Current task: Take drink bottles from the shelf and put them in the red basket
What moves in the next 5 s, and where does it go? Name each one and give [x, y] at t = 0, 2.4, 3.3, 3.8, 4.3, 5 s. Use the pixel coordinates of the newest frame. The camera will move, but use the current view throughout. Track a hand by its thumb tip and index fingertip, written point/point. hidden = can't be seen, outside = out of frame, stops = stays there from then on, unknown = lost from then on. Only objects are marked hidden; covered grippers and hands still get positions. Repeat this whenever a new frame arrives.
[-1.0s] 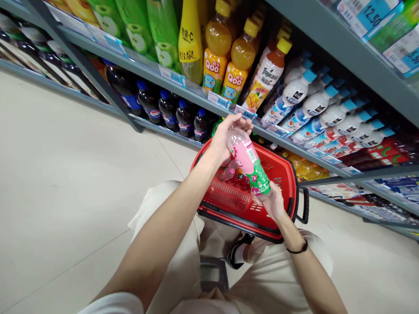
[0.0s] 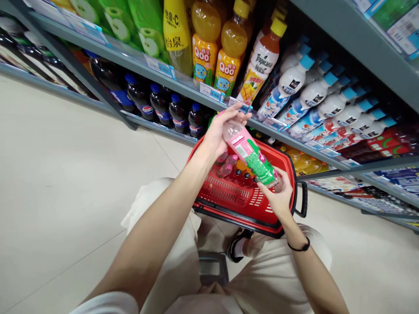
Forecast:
pink drink bottle with pink and green label: [251, 157] [225, 163] [223, 174] [221, 173] [222, 174] hidden
left hand: [239, 111]/[241, 107] [235, 165]/[227, 160] [236, 165]/[233, 169] [236, 163]/[233, 161] [234, 164]/[233, 164] [267, 129]/[279, 143]
right hand: [258, 183]/[271, 169] [239, 196]/[237, 197] outside unknown

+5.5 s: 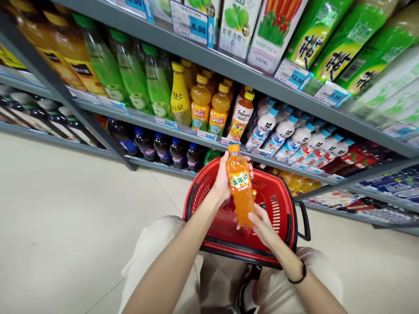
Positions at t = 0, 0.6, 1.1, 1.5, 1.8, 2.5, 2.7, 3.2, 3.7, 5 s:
orange Mirinda soda bottle: [240, 186] [240, 191] [239, 192] stops
left hand: [227, 150]/[248, 161] [230, 156]/[249, 168] [228, 152]/[247, 167] [229, 152]/[246, 169] [229, 152]/[247, 167] [232, 154]/[248, 170] [232, 154]/[248, 169] [233, 155]/[249, 167] [233, 155]/[250, 166] [235, 155]/[245, 166]
right hand: [246, 214]/[240, 205] [240, 218]/[247, 204] [240, 219]/[245, 206] [240, 219]/[245, 206] [240, 220]/[244, 207] [240, 220]/[243, 208] [240, 221]/[243, 207] [239, 221]/[243, 210] [239, 221]/[242, 211] [249, 219]/[242, 207]

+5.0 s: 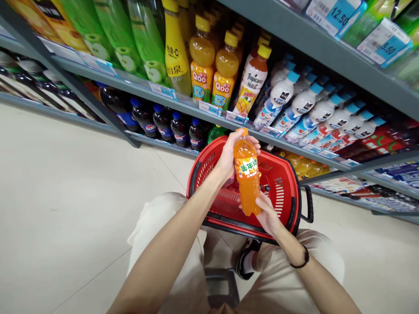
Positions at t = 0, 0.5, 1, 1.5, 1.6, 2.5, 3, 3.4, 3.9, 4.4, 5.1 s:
orange Mirinda soda bottle: [248, 174] [251, 177] [246, 171] [246, 172] [246, 172] [246, 170] [247, 171] [255, 174] [262, 185] [260, 198] [230, 193]
left hand: [243, 128]/[254, 142] [239, 124]/[258, 141] [236, 120]/[252, 133] [240, 121]/[253, 132] [240, 121]/[253, 134] [240, 120]/[249, 136] [243, 121]/[258, 137] [257, 136]/[264, 145] [265, 175]/[259, 175] [259, 194]/[250, 189] [226, 192]/[226, 182]
right hand: [255, 199]/[248, 188] [264, 190]/[247, 194] [252, 196]/[254, 185] [263, 188]/[251, 190] [266, 186]/[250, 192] [261, 189]/[251, 188] [267, 183]/[248, 194] [261, 184]/[245, 196] [247, 208]/[249, 210] [263, 203]/[263, 202] [269, 205]/[266, 205]

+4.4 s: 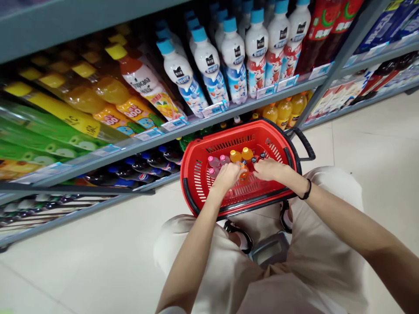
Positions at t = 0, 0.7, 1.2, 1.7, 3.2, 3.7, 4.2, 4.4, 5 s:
orange Mirinda soda bottle: [241, 174] [226, 182] [220, 185] [223, 193] hidden [197, 190] stops
orange Mirinda soda bottle: hidden hidden hidden hidden hidden hidden hidden [200, 133] [180, 164]
left hand: [246, 168]/[238, 168] [226, 182]/[222, 174] [215, 181]/[210, 178] [228, 181]/[226, 178] [223, 172]/[224, 165] [222, 172]/[223, 167] unknown

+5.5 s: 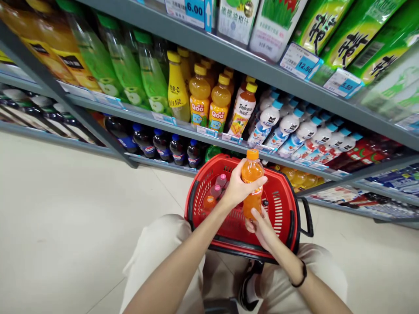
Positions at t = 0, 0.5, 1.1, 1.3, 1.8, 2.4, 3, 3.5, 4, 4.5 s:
orange Mirinda soda bottle: [252, 187] [250, 190] [249, 191] [250, 191] [250, 192] [250, 193] [250, 193] [251, 193] [252, 192] [260, 197]
left hand: [269, 180]/[258, 164] [268, 182]/[259, 165] [268, 180]/[259, 165] [268, 180]/[259, 165] [269, 180]/[259, 166] [267, 179]/[257, 167] [265, 177]/[256, 165] [267, 180]/[257, 166] [268, 184]/[260, 171] [275, 199]/[268, 185]
right hand: [251, 208]/[250, 205] [251, 211]/[244, 216] [251, 211]/[244, 214] [250, 210]/[244, 214] [245, 215]/[243, 216] [240, 219]/[243, 217] [241, 219]/[243, 221] [240, 219]/[243, 219] [239, 221]/[244, 215] [236, 224]/[239, 220]

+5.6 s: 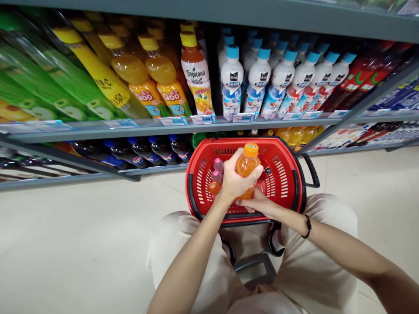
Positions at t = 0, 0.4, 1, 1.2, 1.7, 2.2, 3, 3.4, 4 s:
orange Mirinda soda bottle: [247, 173] [248, 174] [241, 172] [239, 171] [233, 166] [239, 165] [229, 169] [231, 165] [237, 171]
left hand: [262, 167]/[254, 157] [248, 159]/[253, 156] unknown
right hand: [234, 204]/[238, 200] [235, 203]/[239, 199] [233, 205]/[239, 197] [233, 206]/[239, 193] [244, 192]/[245, 194] [260, 179]/[249, 199] [248, 186]/[242, 184] [256, 176]/[246, 181] [249, 178]/[248, 185]

